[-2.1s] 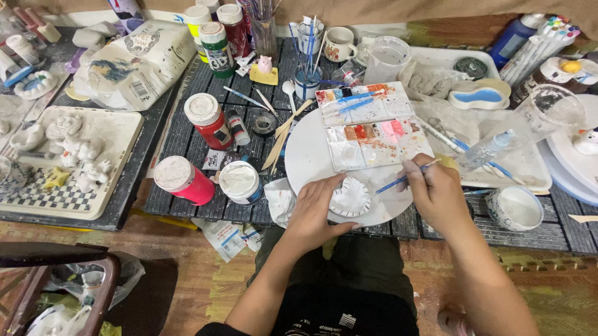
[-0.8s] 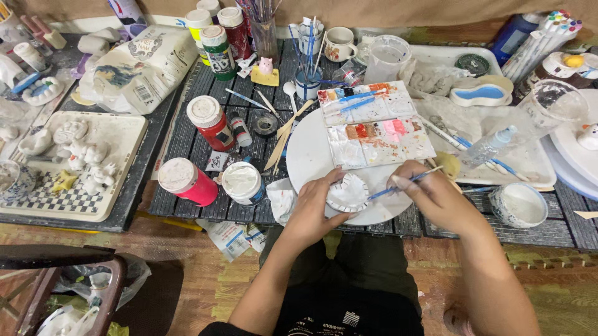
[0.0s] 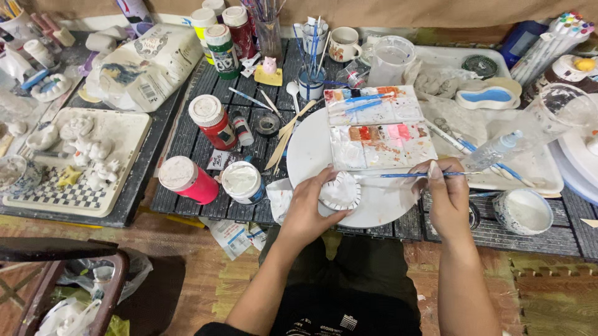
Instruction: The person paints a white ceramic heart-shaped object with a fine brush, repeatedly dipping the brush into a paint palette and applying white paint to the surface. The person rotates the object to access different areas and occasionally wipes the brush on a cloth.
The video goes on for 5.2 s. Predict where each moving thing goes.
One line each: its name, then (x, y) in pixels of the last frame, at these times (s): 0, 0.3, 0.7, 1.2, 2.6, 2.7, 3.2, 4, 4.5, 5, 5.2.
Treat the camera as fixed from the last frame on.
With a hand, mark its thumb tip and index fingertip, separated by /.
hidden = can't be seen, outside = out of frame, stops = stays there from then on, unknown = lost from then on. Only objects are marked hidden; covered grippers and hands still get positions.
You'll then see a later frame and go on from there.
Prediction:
blue fine paintbrush: (416, 175) (403, 188) (399, 197) (412, 210) (405, 168) (417, 169) (389, 224) (387, 232) (382, 217) (379, 240) (396, 223)
left hand: (348, 213)/(330, 167) (345, 213)/(328, 164) (339, 216)/(327, 164) (325, 194)/(323, 164) stops
right hand: (435, 169)/(428, 170) (408, 183)/(401, 187) (400, 196)/(393, 194) (420, 210)/(414, 209) (408, 175)/(407, 168) (419, 171)/(419, 165) (388, 227)/(388, 221) (385, 236)/(383, 228) (380, 221)/(379, 214) (385, 252)/(381, 238) (393, 222)/(392, 216)

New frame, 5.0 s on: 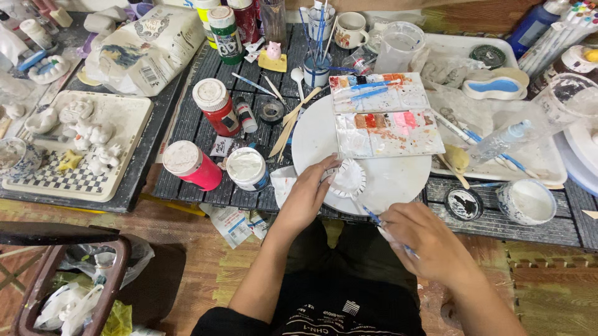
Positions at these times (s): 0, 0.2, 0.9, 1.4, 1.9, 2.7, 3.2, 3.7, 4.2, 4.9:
blue fine paintbrush: (386, 229) (403, 212) (411, 185) (397, 185) (398, 192) (390, 231) (390, 244) (408, 208) (424, 199) (420, 187)
left hand: (329, 181)/(333, 155) (330, 181)/(334, 156) (331, 181)/(333, 157) (330, 180)/(334, 156) (331, 182)/(333, 157) (331, 182)/(335, 159) (331, 181)/(335, 159) (343, 197)/(332, 155) (348, 208)/(334, 157) (347, 209)/(336, 159)
right hand: (391, 241)/(388, 227) (400, 211)/(400, 205) (406, 180)/(407, 182) (392, 181)/(395, 181) (389, 188)/(392, 192) (381, 226)/(396, 238) (388, 237)/(397, 248) (416, 203)/(415, 210) (426, 193)/(429, 198) (419, 187)/(422, 185)

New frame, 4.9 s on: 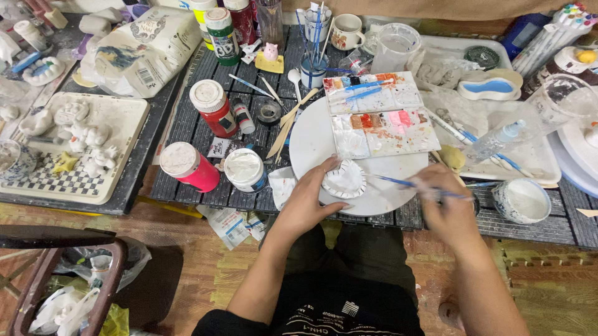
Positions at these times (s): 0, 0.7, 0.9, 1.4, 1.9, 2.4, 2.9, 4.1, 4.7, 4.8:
blue fine paintbrush: (418, 186) (395, 203) (384, 194) (388, 185) (384, 189) (374, 186) (401, 159) (377, 173) (373, 184) (376, 175)
left hand: (346, 208)/(334, 159) (346, 204)/(335, 160) (347, 204)/(336, 160) (349, 204)/(336, 160) (349, 204)/(337, 160) (348, 206)/(337, 162) (348, 205)/(338, 162) (353, 209)/(351, 155) stops
right hand: (417, 185)/(419, 184) (388, 201)/(390, 200) (381, 197)/(388, 196) (385, 189)/(389, 184) (385, 198)/(389, 188) (373, 193)/(379, 184) (399, 153)/(396, 156) (368, 168)/(377, 177) (367, 193)/(373, 185) (367, 173)/(375, 174)

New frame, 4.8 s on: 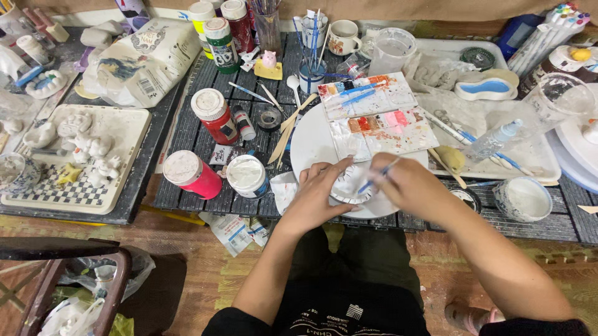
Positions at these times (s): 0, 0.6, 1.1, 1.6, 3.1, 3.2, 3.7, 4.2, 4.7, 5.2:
blue fine paintbrush: (377, 177) (393, 166) (388, 175) (400, 163) (399, 148) (405, 145) (418, 156) (471, 184) (450, 194) (454, 193)
left hand: (357, 213)/(350, 159) (356, 212)/(350, 159) (356, 212)/(350, 160) (355, 212)/(349, 161) (348, 219)/(350, 163) (346, 219)/(348, 162) (343, 219)/(349, 164) (343, 203)/(335, 155) (353, 206)/(334, 159) (322, 190)/(302, 148)
right hand: (368, 176)/(376, 177) (392, 155)/(398, 164) (389, 169)/(390, 176) (398, 157)/(401, 165) (396, 145)/(397, 148) (401, 141)/(400, 143) (423, 150)/(419, 153) (468, 177)/(460, 187) (460, 193)/(457, 196) (464, 193)/(462, 194)

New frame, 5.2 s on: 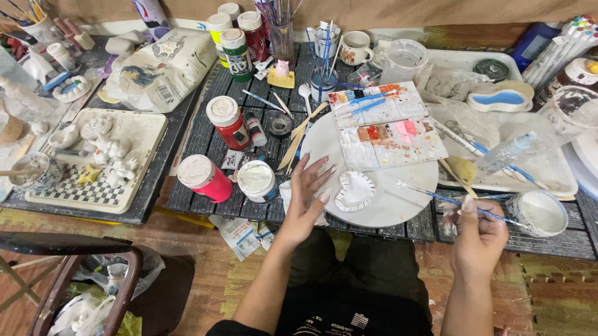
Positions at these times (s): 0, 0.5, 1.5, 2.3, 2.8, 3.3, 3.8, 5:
blue fine paintbrush: (460, 203) (461, 204) (463, 203) (456, 203) (462, 206) (465, 207) (459, 202) (403, 223)
white ceramic heart dish: (354, 191) (354, 191) (354, 191) (354, 191) (363, 198) (353, 197) (331, 191) (331, 189)
paint-stained white folding palette: (386, 123) (386, 123) (386, 123) (386, 123) (386, 123) (384, 127) (395, 132) (389, 131)
left hand: (327, 196)/(308, 154) (337, 202)/(318, 158) (308, 249)/(321, 199) (329, 229)/(323, 182) (369, 225)/(374, 163) (362, 214)/(366, 161) (331, 215)/(340, 155) (314, 210)/(317, 160)
right hand: (469, 203)/(468, 204) (470, 205)/(469, 206) (472, 203)/(469, 206) (468, 203)/(465, 206) (472, 207)/(469, 207) (477, 208)/(474, 208) (470, 202)/(467, 203) (408, 219)/(408, 225)

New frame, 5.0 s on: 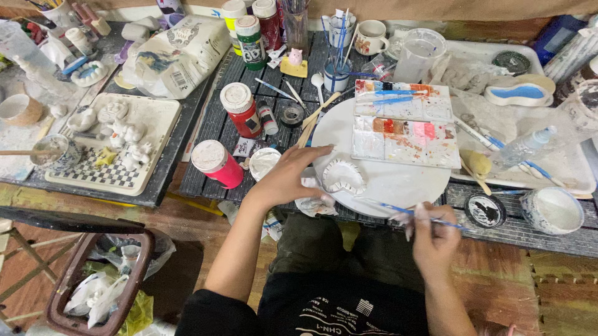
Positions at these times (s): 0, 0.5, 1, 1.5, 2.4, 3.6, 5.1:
blue fine paintbrush: (414, 214) (411, 231) (414, 230) (416, 228) (423, 227) (412, 235) (430, 230)
white ceramic heart dish: (343, 177) (346, 178) (353, 182) (355, 182) (358, 184) stops
left hand: (325, 198)/(330, 148) (330, 201)/(342, 152) (344, 204)/(349, 155) (347, 206)/(350, 160) (351, 207)/(351, 161) (353, 207)/(347, 159) (340, 212)/(347, 165)
right hand: (420, 210)/(420, 217) (406, 223)/(411, 227) (404, 226)/(405, 228) (412, 224)/(416, 226) (416, 223)/(420, 224) (408, 231)/(413, 233) (417, 228)/(415, 226)

